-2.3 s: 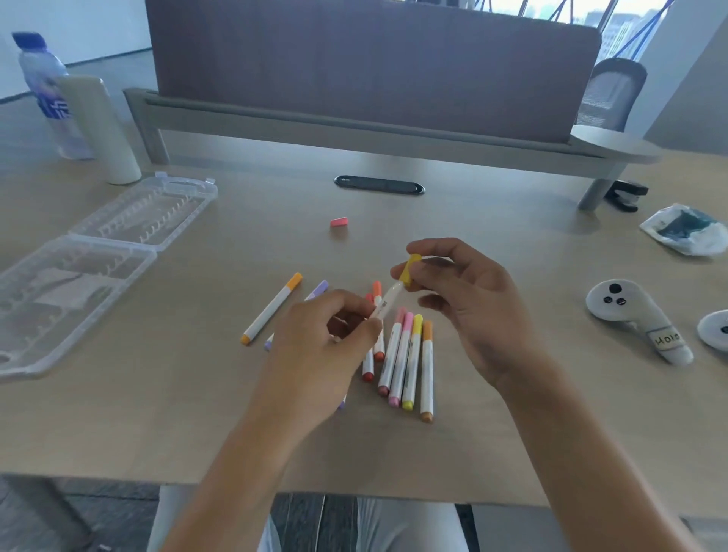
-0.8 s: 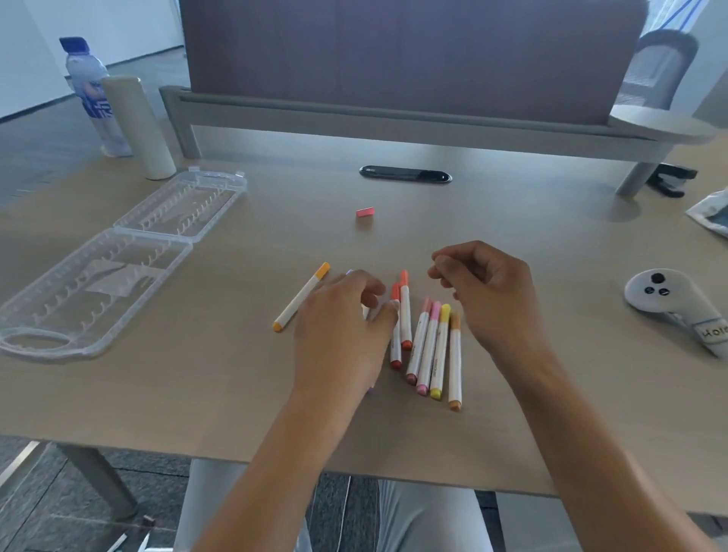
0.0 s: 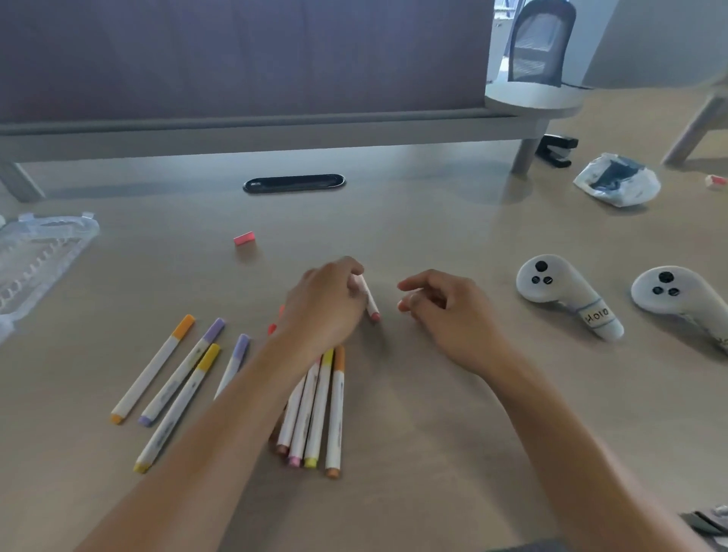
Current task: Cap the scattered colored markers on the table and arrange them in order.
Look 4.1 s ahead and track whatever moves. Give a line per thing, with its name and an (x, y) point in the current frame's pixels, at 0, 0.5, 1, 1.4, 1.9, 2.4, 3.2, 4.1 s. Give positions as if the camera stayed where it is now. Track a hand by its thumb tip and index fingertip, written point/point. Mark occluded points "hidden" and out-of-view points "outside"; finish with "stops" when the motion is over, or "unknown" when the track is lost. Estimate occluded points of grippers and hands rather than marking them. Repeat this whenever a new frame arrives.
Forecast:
coral pink marker: (367, 296) (387, 279) (252, 242) (86, 265) (107, 260) (95, 291) (194, 361) (159, 379)
coral pink cap: (245, 238) (245, 238) (245, 238) (245, 238) (248, 236) (242, 275) (245, 277) (198, 327)
left hand: (357, 290)/(360, 269) (376, 286)/(373, 287) (267, 232)/(269, 238) (129, 260)/(130, 265) (136, 261)/(137, 259) (128, 285)/(125, 283) (210, 371)/(209, 369) (160, 387)/(167, 383)
right hand: (412, 296)/(398, 289) (422, 286)/(415, 288) (357, 262)/(351, 266) (255, 259)/(257, 248) (236, 244)/(232, 244) (243, 277)/(239, 274) (248, 260)/(229, 253) (208, 313)/(204, 309)

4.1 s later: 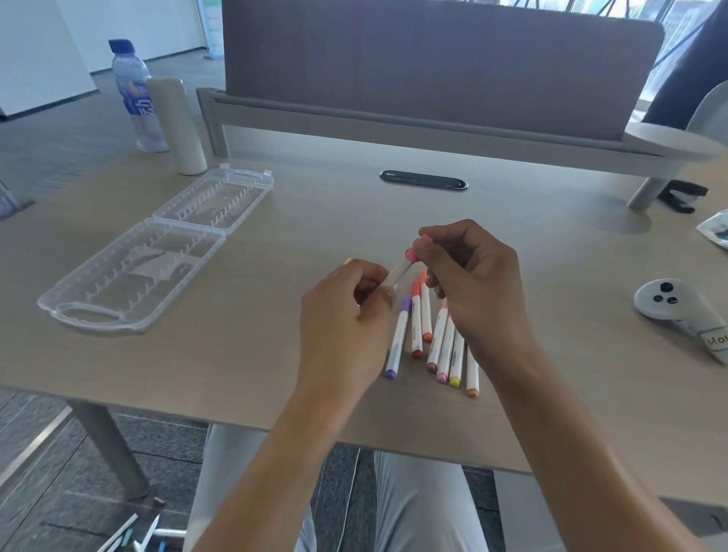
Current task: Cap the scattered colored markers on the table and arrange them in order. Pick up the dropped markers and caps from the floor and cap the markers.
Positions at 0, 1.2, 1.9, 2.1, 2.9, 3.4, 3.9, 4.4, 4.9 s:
golden yellow marker: hidden (358, 308) (384, 329) (384, 329) (384, 329) hidden hidden hidden hidden
golden yellow cap: hidden (370, 291) (387, 309) (387, 309) hidden hidden hidden hidden hidden
coral pink marker: (394, 277) (341, 289) (363, 329) (363, 329) (363, 329) hidden hidden hidden hidden
coral pink cap: (414, 252) (347, 279) (368, 307) (368, 307) hidden hidden hidden hidden hidden
orange marker: hidden (341, 271) (354, 319) (354, 319) (354, 319) hidden hidden hidden hidden
lavender marker: hidden (358, 292) (375, 319) (375, 319) hidden hidden hidden hidden hidden
red-orange marker: (425, 306) (425, 304) (429, 336) (429, 336) hidden hidden hidden hidden hidden
lemon yellow marker: (457, 354) (463, 306) (464, 352) (464, 352) hidden hidden hidden hidden hidden
left hand: (385, 285)/(391, 283) (359, 308)/(348, 278) (339, 422)/(322, 384) outside/(223, 506) outside outside outside outside outside
right hand: (428, 242)/(423, 239) (403, 329)/(412, 298) (377, 452)/(390, 385) outside/(309, 490) outside outside outside outside outside

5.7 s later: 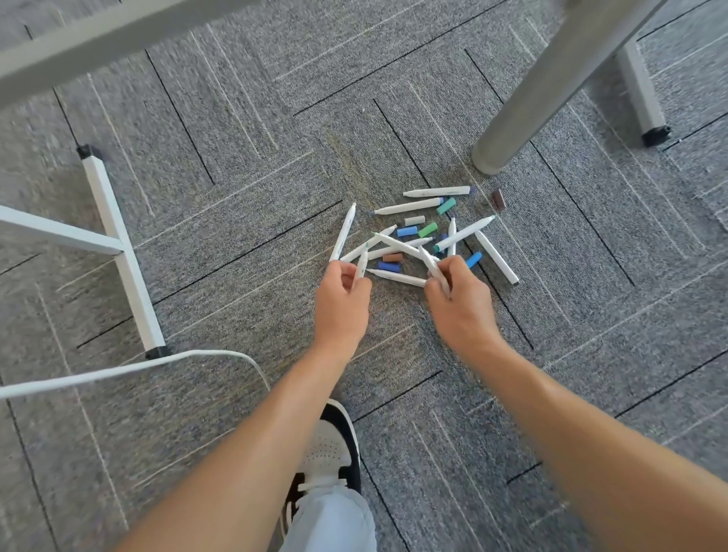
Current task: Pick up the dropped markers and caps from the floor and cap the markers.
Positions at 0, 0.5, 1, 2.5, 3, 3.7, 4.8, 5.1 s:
bunch of uncapped white markers: (362, 267) (353, 246) (352, 243) (339, 232) (346, 232) (345, 218) (382, 228) (388, 229)
bunch of uncapped white markers: (436, 272) (414, 269) (416, 271) (429, 232) (428, 233) (411, 247) (477, 236) (483, 229)
left hand: (362, 279)/(363, 274) (367, 256)/(361, 249) (359, 256)/(352, 262) (346, 236)/(350, 254) (358, 244)/(357, 243) (349, 231)/(336, 231) (389, 240)/(382, 244) (403, 247)/(386, 247)
right hand: (430, 278)/(430, 281) (402, 280)/(411, 279) (414, 281)/(422, 284) (427, 239)/(438, 256) (423, 240)/(428, 252) (411, 256)/(424, 255) (461, 245)/(465, 251) (461, 234)/(470, 245)

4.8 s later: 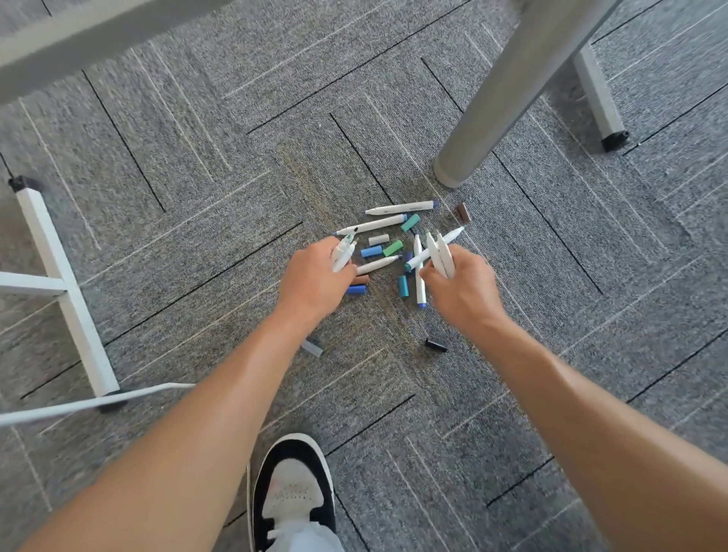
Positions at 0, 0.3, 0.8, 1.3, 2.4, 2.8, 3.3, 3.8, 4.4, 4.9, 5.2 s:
bunch of uncapped white markers: (342, 253) (349, 252) (369, 256) (388, 257) (412, 260) (417, 260) (426, 255) (405, 251) (341, 236) (329, 214) (359, 198)
bunch of uncapped white markers: (440, 255) (446, 247) (438, 240) (465, 254) (482, 257) (483, 257) (477, 259) (477, 253) (436, 218) (419, 192) (420, 196)
left hand: (352, 264)/(344, 269) (367, 269)/(349, 271) (373, 272)/(356, 269) (373, 266)/(367, 273) (422, 283)/(419, 277) (429, 275)/(419, 279) (426, 266)/(413, 273) (419, 268)/(405, 276) (357, 249)/(355, 243) (349, 213)/(338, 229) (383, 199)/(367, 215)
right hand: (426, 265)/(429, 271) (425, 253)/(435, 264) (422, 248)/(440, 266) (454, 268)/(460, 273) (467, 268)/(484, 274) (465, 270)/(482, 271) (458, 271)/(479, 272) (460, 264)/(481, 271) (421, 236)/(433, 235) (417, 203)/(424, 203) (421, 206)/(431, 207)

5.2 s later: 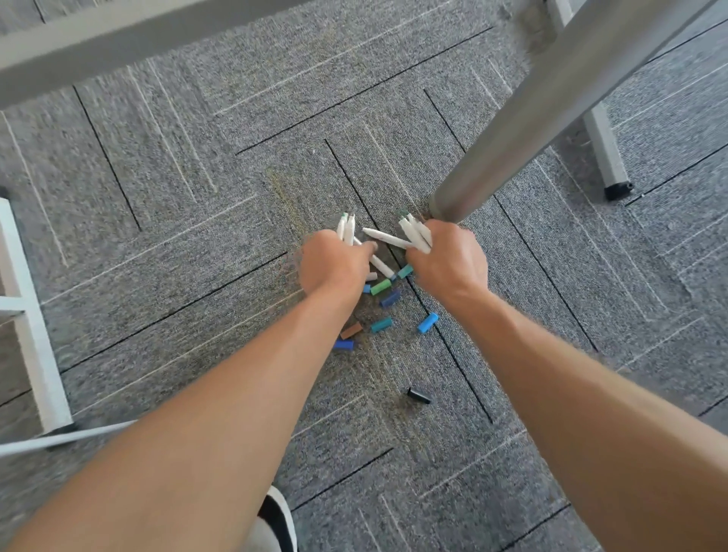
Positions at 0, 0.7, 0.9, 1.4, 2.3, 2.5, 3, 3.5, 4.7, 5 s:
bunch of uncapped white markers: (348, 233) (376, 229) (349, 250) hidden hidden hidden hidden hidden hidden hidden
bunch of uncapped white markers: (413, 234) (463, 248) (487, 265) hidden hidden hidden hidden hidden hidden hidden
left hand: (373, 236)/(355, 252) (405, 249)/(393, 254) (395, 275)/(381, 276) unknown
right hand: (413, 245)/(424, 247) (435, 265)/(453, 282) (442, 293)/(463, 310) unknown

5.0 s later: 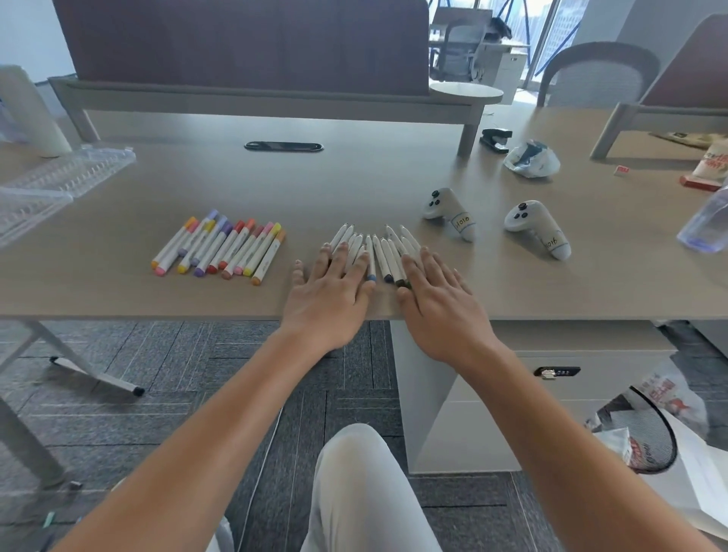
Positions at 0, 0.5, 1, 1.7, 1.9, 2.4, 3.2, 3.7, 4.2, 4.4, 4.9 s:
bunch of uncapped white markers: (350, 248) (348, 252) (350, 248) (350, 271) (350, 271) hidden hidden hidden hidden hidden hidden
bunch of uncapped white markers: (396, 255) (396, 255) (396, 253) (399, 272) (399, 272) hidden hidden hidden hidden hidden hidden
left hand: (371, 277)/(365, 249) (354, 285)/(357, 255) (359, 274)/(360, 252) (138, 441)/(107, 392) outside outside outside outside outside outside outside
right hand: (404, 284)/(408, 250) (424, 291)/(423, 259) (408, 277)/(408, 256) (213, 392)/(213, 351) (32, 525)/(43, 470) outside outside/(72, 545) outside outside outside outside

